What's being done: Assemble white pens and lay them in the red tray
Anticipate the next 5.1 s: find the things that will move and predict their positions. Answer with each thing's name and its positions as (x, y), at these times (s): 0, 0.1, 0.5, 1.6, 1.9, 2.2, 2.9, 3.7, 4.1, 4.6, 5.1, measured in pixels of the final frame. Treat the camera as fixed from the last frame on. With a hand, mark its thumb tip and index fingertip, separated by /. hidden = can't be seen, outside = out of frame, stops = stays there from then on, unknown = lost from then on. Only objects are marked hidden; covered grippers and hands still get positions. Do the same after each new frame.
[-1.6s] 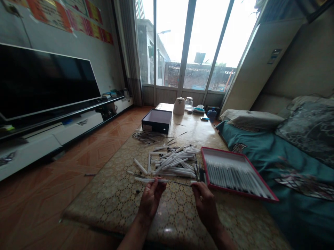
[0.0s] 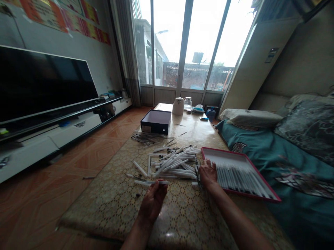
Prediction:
white pen barrel: (156, 183) (155, 183) (156, 182) (163, 185) stops
left hand: (158, 184)/(160, 181) (158, 184)/(159, 181) (158, 183)/(160, 181) (167, 186)/(168, 183) stops
right hand: (203, 169)/(200, 170) (204, 169)/(201, 170) (204, 171)/(201, 172) (180, 188)/(181, 187) (179, 189)/(180, 187) (179, 188)/(180, 186) (179, 187)/(179, 187) (179, 187)/(177, 189) (179, 187)/(177, 191) (180, 186)/(178, 195) (180, 185)/(178, 194)

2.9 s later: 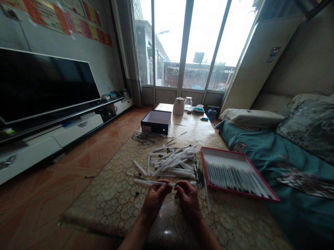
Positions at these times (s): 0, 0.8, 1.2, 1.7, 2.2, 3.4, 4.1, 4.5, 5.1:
white pen barrel: (162, 183) (162, 183) (162, 184) (162, 184) (162, 184) (175, 176) (181, 176) (182, 176) (173, 184)
left hand: (166, 184)/(167, 182) (165, 184)/(166, 182) (166, 185)/(166, 183) (167, 185)/(168, 184) (166, 185)/(168, 183) (171, 185)/(169, 180) (164, 148)/(167, 146) (162, 149)/(164, 148) (158, 184)/(158, 183)
right hand: (177, 186)/(177, 186) (177, 186)/(175, 188) (177, 185)/(175, 190) (178, 185)/(176, 193) (178, 184)/(176, 193) (180, 184)/(177, 184) (185, 185)/(182, 184) (186, 184)/(182, 184) (180, 190)/(176, 188)

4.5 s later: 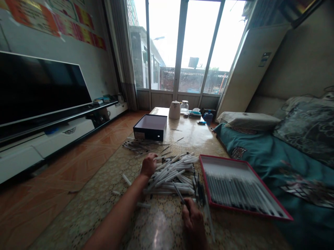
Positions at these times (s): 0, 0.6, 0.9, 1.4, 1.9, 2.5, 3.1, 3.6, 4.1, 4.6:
white pen barrel: (180, 194) (169, 207) (168, 215) (164, 215) (164, 219) (233, 188) hidden hidden hidden hidden
pile of white pen barrels: (173, 176) (173, 176) (173, 176) (173, 176) (173, 176) (173, 176) (173, 176) (169, 177) (171, 180) (172, 184)
left hand: (156, 160)/(159, 158) (150, 209)/(150, 206) (152, 206)/(152, 207) (154, 207)/(155, 210) (155, 212)/(155, 215) (154, 209)/(156, 201) (164, 195)/(166, 193) (163, 162)/(162, 156) (165, 159)/(165, 160) (166, 147)/(169, 144)
right hand: (185, 206)/(180, 205) (178, 216)/(173, 212) (177, 224)/(172, 222) (173, 222)/(173, 226) (170, 222)/(171, 233) (235, 188)/(234, 190) (196, 173)/(194, 169) (168, 158)/(169, 153) (170, 161)/(171, 162) (178, 143)/(174, 141)

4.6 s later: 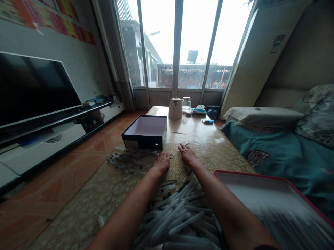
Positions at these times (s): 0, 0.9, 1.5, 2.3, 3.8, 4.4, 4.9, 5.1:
pile of white pen barrels: (180, 217) (180, 217) (178, 224) (177, 237) (174, 229) stops
left hand: (167, 159)/(171, 154) (164, 185)/(165, 186) (161, 216)/(163, 212) outside (136, 175)/(139, 175) (142, 166)/(145, 166) (189, 190)/(189, 189) (173, 196)/(173, 192)
right hand: (184, 153)/(178, 149) (185, 168)/(183, 168) (165, 220)/(168, 209) (156, 246)/(154, 216) (180, 231)/(175, 232) (183, 230)/(177, 233) outside (193, 235)/(183, 234)

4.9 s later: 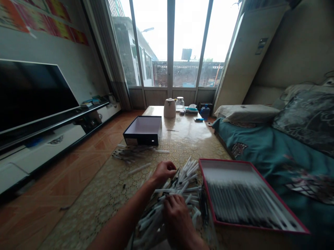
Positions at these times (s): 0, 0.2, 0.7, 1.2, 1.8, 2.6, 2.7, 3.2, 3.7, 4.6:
pile of white pen barrels: (171, 199) (171, 199) (171, 199) (171, 199) (169, 207) (168, 210) (167, 211) (166, 210) (169, 208) (170, 212)
white pen barrel: (162, 151) (162, 151) (161, 152) (163, 161) (180, 216) hidden hidden hidden hidden hidden
white pen barrel: (140, 168) (140, 168) (141, 169) (141, 172) (144, 191) hidden hidden hidden hidden hidden
left hand: (176, 172)/(176, 171) (163, 175)/(164, 173) (132, 167)/(131, 174) (138, 177)/(136, 180) (147, 202)/(147, 210) outside/(156, 215) (119, 249)/(137, 214) outside/(126, 234) (158, 240)/(141, 212) outside
right hand: (167, 208)/(162, 210) (176, 197)/(170, 196) (169, 162)/(165, 154) (169, 163)/(167, 163) (189, 230)/(184, 223) (193, 225)/(185, 225) (208, 210)/(196, 208) (216, 218)/(203, 214) (191, 219)/(190, 216) outside

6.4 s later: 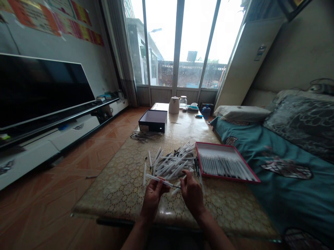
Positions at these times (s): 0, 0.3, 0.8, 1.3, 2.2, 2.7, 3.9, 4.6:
white pen barrel: (159, 180) (164, 184) (141, 181) (147, 182) (162, 181) stops
left hand: (163, 182)/(163, 180) (165, 183)/(165, 183) (143, 182)/(144, 180) (151, 181)/(150, 181) (165, 181)/(165, 180) stops
right hand: (182, 179)/(181, 172) (184, 175)/(180, 171) (176, 187)/(173, 187) (172, 183)/(172, 184) (178, 185)/(177, 182) (178, 183)/(176, 183) (179, 183)/(177, 189) (179, 183)/(177, 190)

